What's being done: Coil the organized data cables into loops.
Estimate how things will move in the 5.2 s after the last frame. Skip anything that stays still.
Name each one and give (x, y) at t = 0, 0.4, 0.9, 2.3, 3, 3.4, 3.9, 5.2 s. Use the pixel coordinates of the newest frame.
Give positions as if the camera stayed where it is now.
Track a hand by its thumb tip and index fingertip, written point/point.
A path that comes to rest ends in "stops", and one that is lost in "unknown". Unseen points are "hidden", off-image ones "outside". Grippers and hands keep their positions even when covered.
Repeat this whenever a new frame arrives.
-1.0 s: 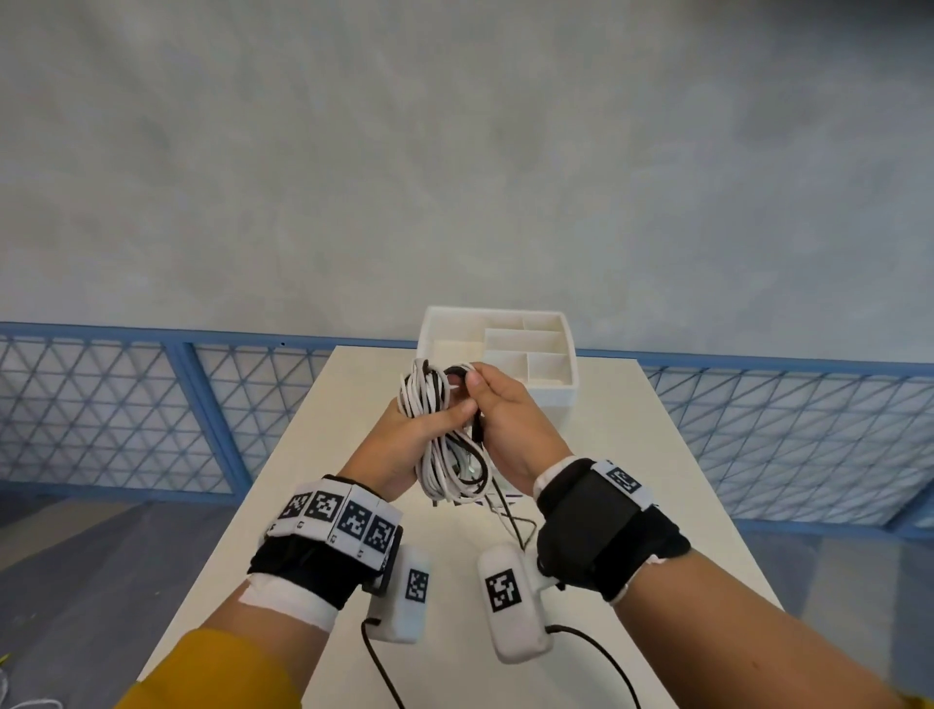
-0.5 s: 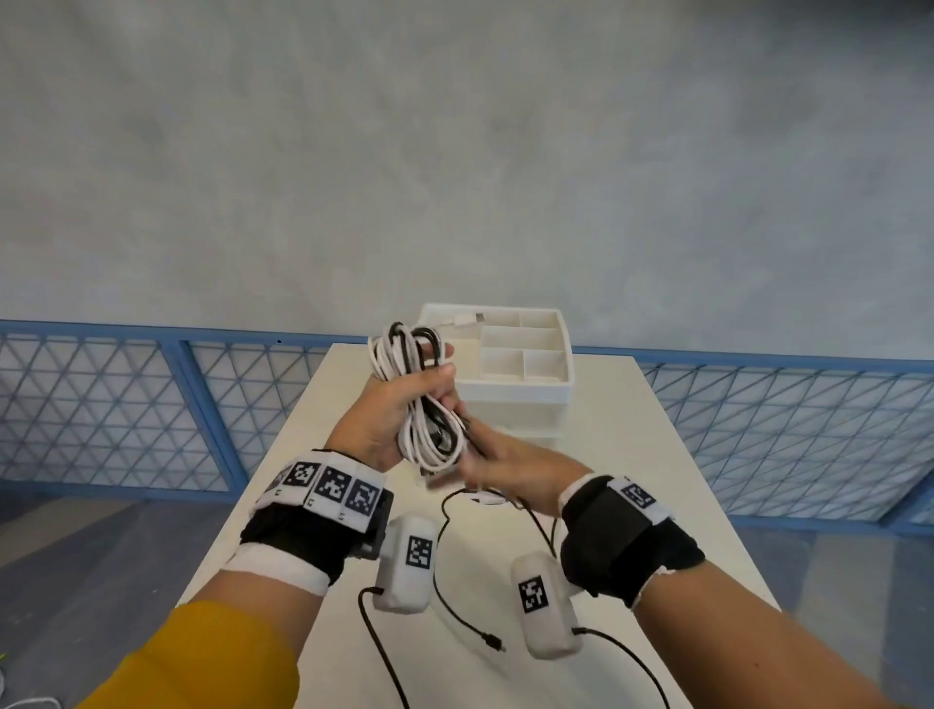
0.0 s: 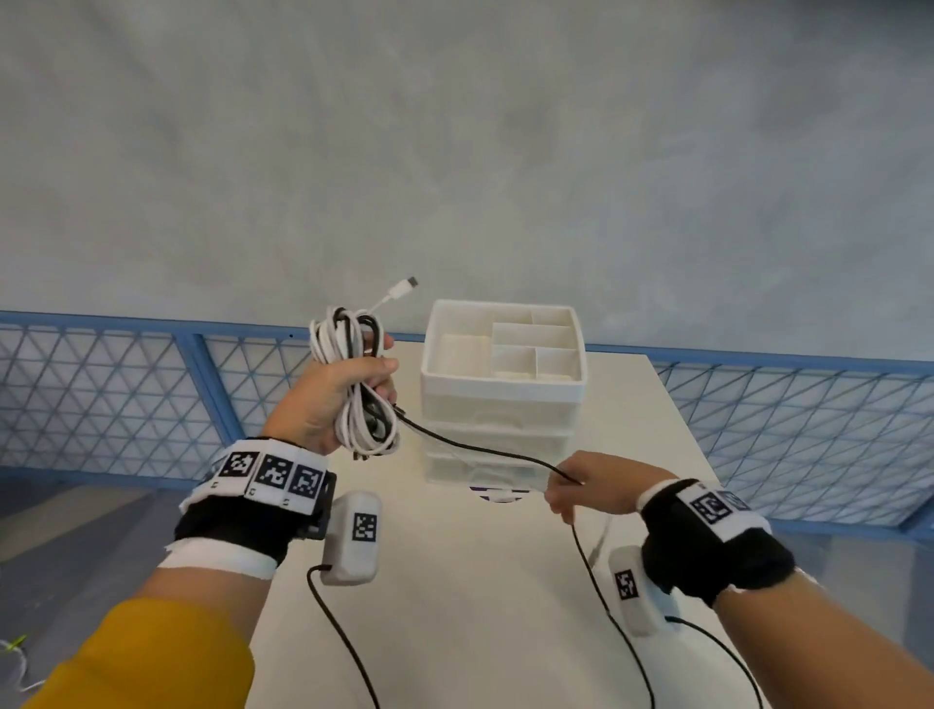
bundle of black and white data cables: (358, 380) (378, 375) (437, 442) (393, 386) (394, 414) (428, 434) (394, 420) (434, 465)
left hand: (390, 363)/(386, 342) (412, 358)/(405, 341) (476, 434)/(477, 414) (426, 370)/(423, 349) (422, 388)/(421, 374) (426, 389)/(450, 395) (414, 387)/(410, 403) (461, 463)/(469, 444)
right hand: (548, 499)/(555, 517) (465, 480)/(473, 496) (462, 405)/(462, 422) (551, 443)/(547, 437) (483, 392)/(460, 378) (440, 417)/(425, 377) (464, 465)/(448, 422) (477, 436)/(469, 440)

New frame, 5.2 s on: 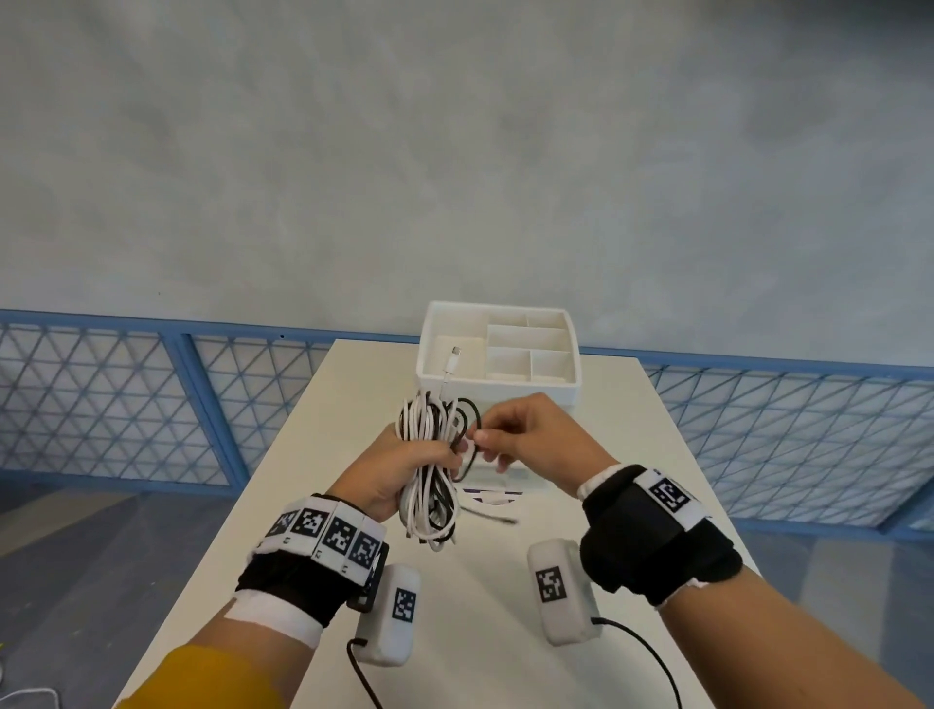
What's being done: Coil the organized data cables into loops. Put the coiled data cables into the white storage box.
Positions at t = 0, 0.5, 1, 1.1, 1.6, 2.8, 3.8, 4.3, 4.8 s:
bundle of black and white data cables: (430, 466) (405, 437) (389, 429) (383, 428) (436, 440) (387, 451) (527, 415) (515, 425) (502, 419)
translucent white storage box drawer: (485, 411) (485, 411) (485, 411) (485, 411) (485, 411) (485, 411) (520, 423) (528, 415) (521, 413)
left hand: (458, 465)/(466, 446) (430, 441)/(430, 433) (406, 411)/(402, 410) (403, 408)/(396, 407) (457, 424)/(454, 412) (409, 442)/(393, 421) (504, 435)/(512, 420) (517, 444)/(500, 431) (520, 459)/(498, 421)
right hand: (474, 437)/(465, 441) (452, 511)/(459, 464) (509, 523)/(449, 489) (496, 547)/(475, 521) (462, 436)/(459, 448) (479, 418)/(482, 431) (555, 514)/(525, 477) (569, 469)/(526, 432) (558, 453)/(516, 415)

